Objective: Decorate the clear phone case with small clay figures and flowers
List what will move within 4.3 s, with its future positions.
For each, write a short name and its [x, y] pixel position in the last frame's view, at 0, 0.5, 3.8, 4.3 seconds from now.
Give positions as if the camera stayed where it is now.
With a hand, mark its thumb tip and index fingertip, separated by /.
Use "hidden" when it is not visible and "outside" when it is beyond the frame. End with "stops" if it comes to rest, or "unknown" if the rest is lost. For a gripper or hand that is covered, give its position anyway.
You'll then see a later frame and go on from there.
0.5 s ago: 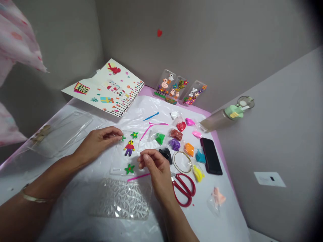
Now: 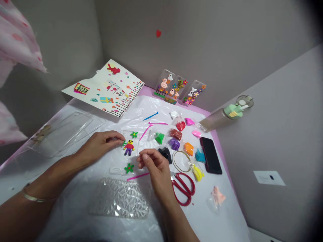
small green clay flower: [124, 144] [124, 145] [109, 141] [109, 141]
pink sculpting tool: [145, 132] [145, 132] [142, 137] [151, 121]
left hand: [123, 142]/[124, 142] [124, 142]/[124, 143] [136, 160]/[122, 176] [115, 131]/[116, 137]
right hand: [142, 153]/[139, 156] [141, 153]/[138, 157] [145, 131]/[145, 135] [153, 121]/[150, 124]

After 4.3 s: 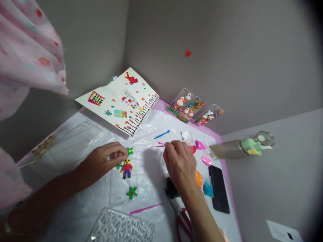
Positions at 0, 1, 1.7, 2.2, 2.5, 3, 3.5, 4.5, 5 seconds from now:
pink sculpting tool: [164, 145] [132, 189] [127, 190] [122, 188] [127, 185] [130, 185] [130, 184] [130, 180] [128, 179]
right hand: [167, 147]/[162, 149] [131, 184]/[124, 183] [128, 186]/[119, 182] [128, 181]/[118, 187] [127, 181]/[120, 183] [127, 181]/[122, 182] [129, 179]/[123, 179] [130, 177]/[122, 176] [129, 177]/[121, 175]

